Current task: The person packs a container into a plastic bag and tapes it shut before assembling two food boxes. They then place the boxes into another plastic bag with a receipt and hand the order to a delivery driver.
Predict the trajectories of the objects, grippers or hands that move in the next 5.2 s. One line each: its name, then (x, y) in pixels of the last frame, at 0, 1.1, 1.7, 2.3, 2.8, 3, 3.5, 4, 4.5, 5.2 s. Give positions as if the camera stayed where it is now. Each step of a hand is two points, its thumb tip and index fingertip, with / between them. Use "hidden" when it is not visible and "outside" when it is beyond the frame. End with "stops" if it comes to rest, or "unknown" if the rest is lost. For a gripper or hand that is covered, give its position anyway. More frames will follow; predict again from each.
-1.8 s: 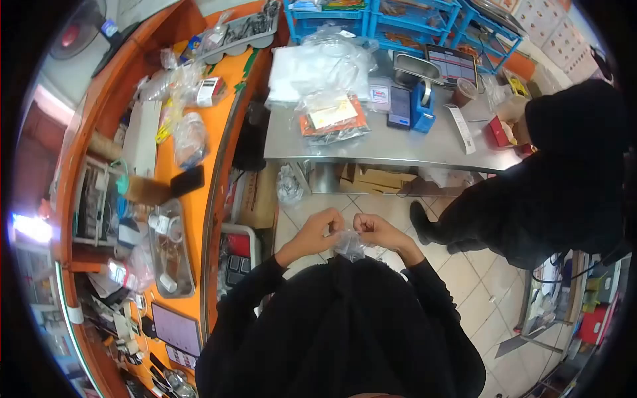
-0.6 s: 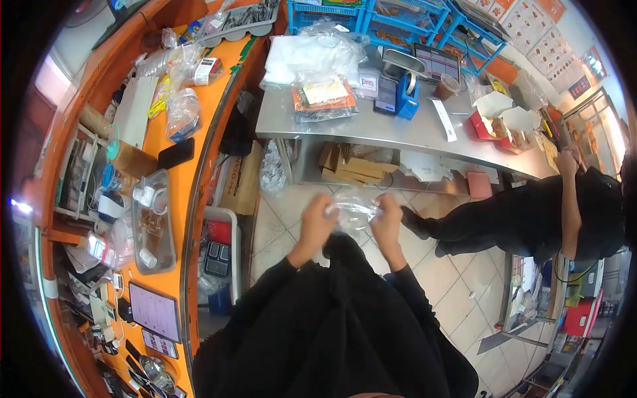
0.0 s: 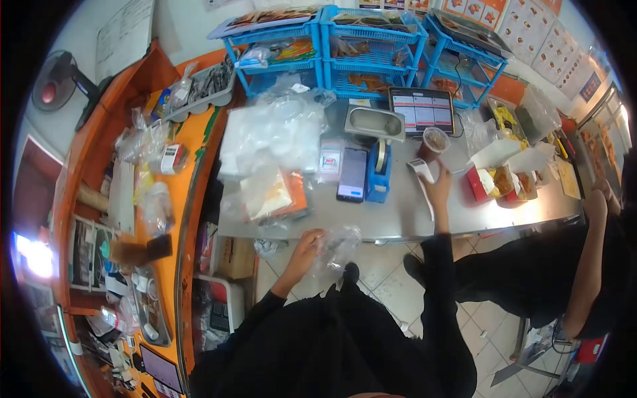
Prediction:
clear plastic bag: (335, 251) (341, 214) (362, 192) (360, 197) (357, 198) (357, 200) (367, 199) (357, 204) (362, 210) (362, 215)
lidded cup of brown drink: (432, 145) (351, 219) stops
left hand: (317, 246)/(323, 234) (320, 220)/(332, 215) (351, 206)/(354, 208) (334, 209)/(332, 204) (336, 204)/(333, 197) (339, 205)/(337, 199) (340, 199)/(336, 188) (359, 210)/(360, 197) (345, 226)/(346, 220) (341, 228)/(343, 223)
right hand: (418, 175)/(436, 163) (350, 239)/(347, 216) (420, 136)/(420, 132) (410, 133)/(411, 125) (421, 157)/(418, 150) (366, 217)/(363, 204) (398, 197)/(398, 190) (367, 191)/(364, 181) (367, 194)/(358, 193) (373, 194)/(367, 190)

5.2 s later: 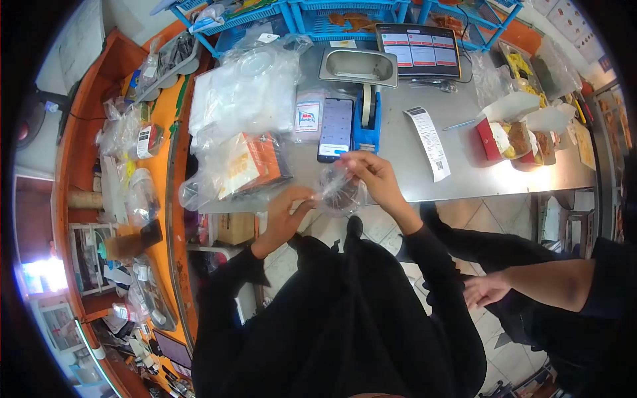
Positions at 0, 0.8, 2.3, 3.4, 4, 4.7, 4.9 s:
clear plastic bag: (338, 189) (336, 191) (207, 136) (213, 124) (258, 127) (260, 134) (254, 132)
lidded cup of brown drink: (339, 190) (341, 194) (259, 149) hidden (270, 148) (284, 146) (288, 143)
left hand: (313, 206)/(314, 201) (312, 184)/(309, 174) (201, 138)/(206, 134) (218, 122)/(225, 119) (217, 108)/(230, 108) (248, 109)/(259, 103) (250, 113)/(262, 104)
right hand: (352, 161)/(345, 156) (346, 168)/(343, 133) (224, 127)/(214, 112) (212, 123)/(212, 82) (363, 74)/(365, 77) (337, 75)/(333, 68) (298, 107)/(291, 83)

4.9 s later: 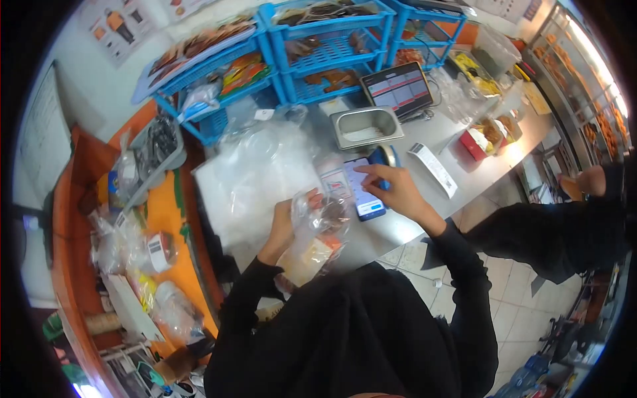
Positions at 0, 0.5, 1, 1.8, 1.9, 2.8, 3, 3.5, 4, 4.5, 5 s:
clear plastic bag: (318, 219) (320, 215) (309, 223) (317, 223) (319, 223) (325, 221) (324, 224) (334, 220) (324, 210) (279, 187) (279, 187)
lidded cup of brown drink: (328, 215) (331, 216) (317, 224) (322, 222) (323, 222) (328, 220) (328, 222) (341, 217) (329, 199) (280, 182) (280, 182)
bagged orange food boxes: (311, 259) (311, 259) (311, 259) (311, 259) (311, 259) (311, 259) (311, 259) (311, 259) (309, 254) (315, 254) (346, 251)
left hand: (311, 203)/(312, 190) (309, 212)/(311, 206) (295, 201)/(292, 190) (304, 200)/(302, 191) (304, 201)/(304, 192) (307, 201)/(307, 195) (307, 201)/(307, 194) (319, 203)/(321, 199) (307, 264)/(291, 243) (306, 260)/(296, 246) (326, 251)/(294, 248)
right hand: (368, 188)/(357, 170) (350, 207)/(335, 176) (304, 204)/(304, 172) (312, 202)/(312, 193) (313, 200)/(313, 193) (319, 199)/(319, 193) (316, 201)/(317, 194) (337, 177)/(329, 172) (333, 191)/(321, 181) (358, 165)/(350, 151) (435, 179)/(445, 163)

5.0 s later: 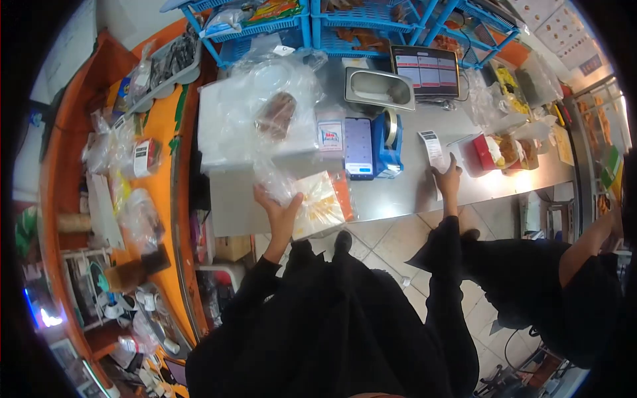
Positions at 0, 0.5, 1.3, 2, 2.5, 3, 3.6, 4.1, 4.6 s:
short printed receipt: (435, 159) (434, 180) (332, 207) (328, 204) (332, 205) (331, 212) (336, 217) (333, 205) hidden
left hand: (295, 193)/(265, 180) (296, 207)/(303, 198) (334, 220)/(325, 196) (329, 226)/(328, 203) (330, 254)/(326, 246) (333, 246)/(330, 247) (336, 250)/(333, 245) (300, 181)/(295, 192) (302, 192)/(303, 186)
right hand: (435, 168)/(450, 155) (434, 177)/(437, 163) (402, 176)/(395, 181) (323, 172)/(328, 142) (400, 158)/(408, 153) (396, 184)/(393, 196) (352, 251)/(358, 265) (345, 249)/(344, 250) (369, 176)/(367, 171)

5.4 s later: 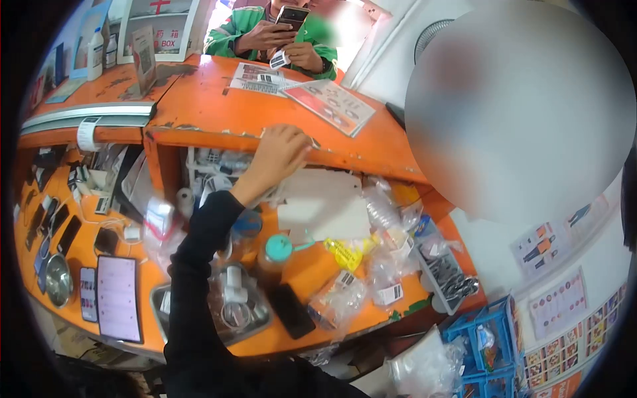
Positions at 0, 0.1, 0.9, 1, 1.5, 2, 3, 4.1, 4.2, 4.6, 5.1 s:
bagged orange food boxes: hidden hidden (377, 95) (343, 93) (334, 90) stops
short printed receipt: hidden hidden (394, 131) (357, 118) (348, 105) stops
small bagged red box with label: (385, 284) (385, 284) (385, 284) (385, 284) (385, 284) (385, 285) (438, 168) (383, 115) stops
long strip of receipts: hidden hidden (209, 203) (209, 203) (209, 203) (209, 203) (209, 203) (210, 199) (210, 201) (241, 262) (230, 300)

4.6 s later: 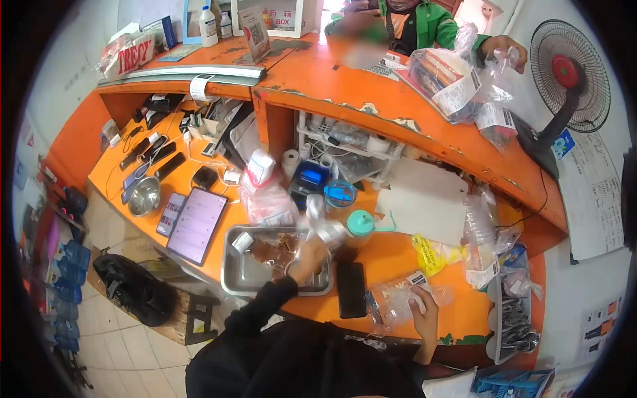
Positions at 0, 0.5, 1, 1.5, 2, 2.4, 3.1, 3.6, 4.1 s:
long strip of receipts: (324, 229) (295, 255) (247, 222) (232, 215) (220, 214) (242, 237) (252, 255) (257, 262) (260, 266)
left hand: (325, 245)/(323, 244) (288, 250)/(300, 242) (188, 133)/(198, 127) (181, 146)/(180, 139) (170, 159)/(167, 143) (210, 205)/(214, 192) (225, 235)/(229, 233) (228, 246)/(244, 231) (240, 248)/(242, 248)
right hand: (412, 301)/(415, 290) (289, 280)/(292, 272) (331, 364)/(336, 366) (347, 264)/(359, 250) (211, 222)/(214, 223) (227, 229)/(232, 232) (230, 234)/(238, 239) (243, 256)/(251, 252) (242, 255)/(249, 253)

